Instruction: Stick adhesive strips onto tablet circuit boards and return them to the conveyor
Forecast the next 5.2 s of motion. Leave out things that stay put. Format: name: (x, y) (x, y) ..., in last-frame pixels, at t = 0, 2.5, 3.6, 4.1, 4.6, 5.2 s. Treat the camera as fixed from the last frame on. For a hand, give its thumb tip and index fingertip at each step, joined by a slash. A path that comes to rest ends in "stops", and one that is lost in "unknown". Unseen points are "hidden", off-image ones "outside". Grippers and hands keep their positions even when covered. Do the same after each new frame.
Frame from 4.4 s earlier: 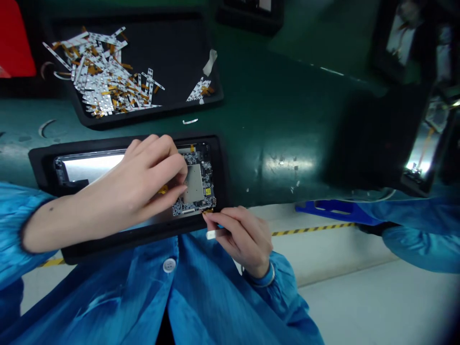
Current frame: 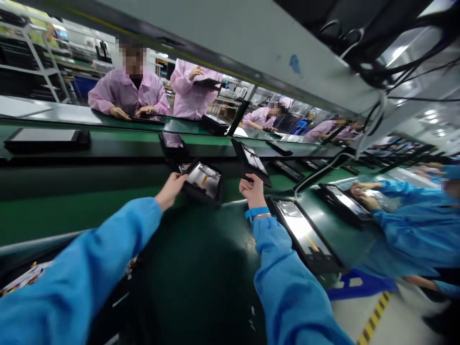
metal tweezers: hidden hidden (124, 310) (139, 332) (144, 326) (149, 321)
open tablet in black tray: (203, 181) (228, 190) stops
open tablet in black tray: (252, 160) hidden (237, 274) (237, 274) hidden hidden
white adhesive strip with orange tab: hidden (87, 256) (107, 320) outside (131, 326) (127, 326)
left hand: (196, 171)/(194, 172) (67, 273)/(76, 257) (95, 339)/(91, 333) outside unknown

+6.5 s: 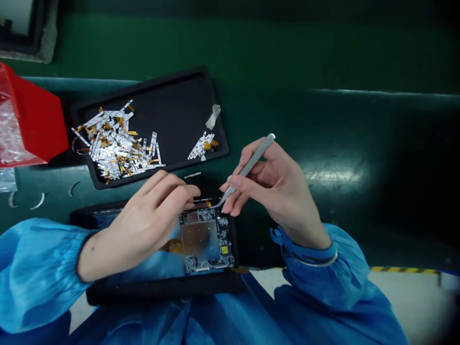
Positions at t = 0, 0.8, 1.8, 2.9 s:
metal tweezers: (247, 170) (255, 173) (302, 167) (248, 331)
left hand: (186, 201)/(198, 195) (186, 228)/(202, 210) (181, 229)/(205, 215) (222, 253)/(219, 255)
right hand: (224, 177)/(244, 166) (223, 187)/(248, 177) (279, 165)/(288, 174) (231, 284)/(223, 281)

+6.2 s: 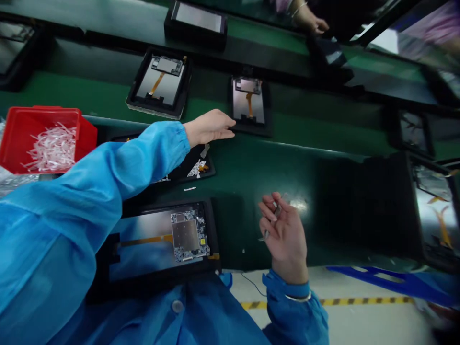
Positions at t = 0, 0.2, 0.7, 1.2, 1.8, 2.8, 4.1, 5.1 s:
metal tweezers: (273, 217) (265, 211) (236, 197) (208, 189) hidden (212, 206) (232, 193) (215, 184)
white adhesive strip with orange tab: hidden hidden hidden (190, 180) (188, 201) (189, 201) (188, 207) (192, 208)
left hand: (245, 115)/(249, 119) (203, 154)/(206, 159) (167, 167)/(170, 177) (189, 188)/(185, 191) (187, 217)/(177, 226) (118, 188)/(128, 176) (169, 223)/(177, 221) (173, 223)/(182, 222)
right hand: (276, 197)/(273, 197) (260, 193)/(257, 195) (224, 192)/(220, 198) (177, 200)/(187, 176) (190, 208)/(184, 205) (201, 200)/(193, 204) (222, 190)/(208, 198) (198, 196)/(211, 186)

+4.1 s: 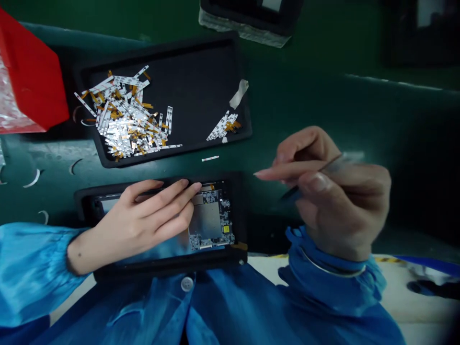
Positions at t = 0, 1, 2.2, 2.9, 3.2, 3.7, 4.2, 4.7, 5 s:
metal tweezers: (313, 176) (258, 153) (264, 151) (263, 153) (294, 149) (310, 247) (273, 259) (239, 279) (234, 279)
left hand: (179, 209)/(190, 203) (185, 206)/(196, 205) (194, 211)/(212, 198) (190, 208)/(209, 199) (185, 208)/(211, 199) (186, 211)/(213, 199) (231, 245)/(227, 226) (204, 235)/(201, 231) (193, 236)/(193, 232)
right hand: (286, 168)/(247, 181) (225, 173)/(248, 156) (224, 173)/(253, 158) (224, 172)/(250, 159) (259, 163)/(277, 158) (283, 238)/(273, 249) (241, 247)/(249, 252) (230, 254)/(226, 260) (231, 251)/(222, 258)

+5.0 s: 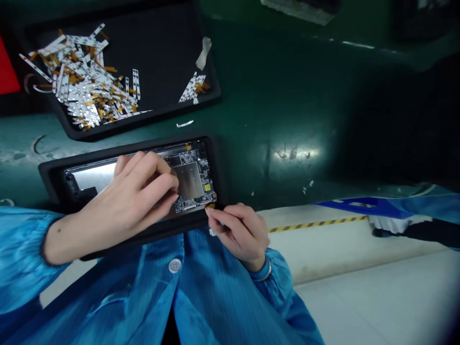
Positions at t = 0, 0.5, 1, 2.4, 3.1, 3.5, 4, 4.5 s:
metal tweezers: (217, 230) (215, 221) (223, 208) (237, 188) (243, 198) (240, 196) (252, 190) (221, 160)
left hand: (173, 194)/(173, 192) (183, 205)/(199, 194) (183, 208)/(196, 199) (186, 209)/(207, 198) (185, 208)/(207, 204) (199, 208)/(199, 210) (158, 163)/(162, 147) (157, 155)/(164, 147)
right hand: (213, 209)/(204, 213) (211, 211)/(204, 211) (210, 205)/(208, 208) (199, 208)/(234, 200) (202, 205)/(237, 210) (203, 219)/(239, 208) (240, 186)/(230, 186) (210, 158)/(195, 148)

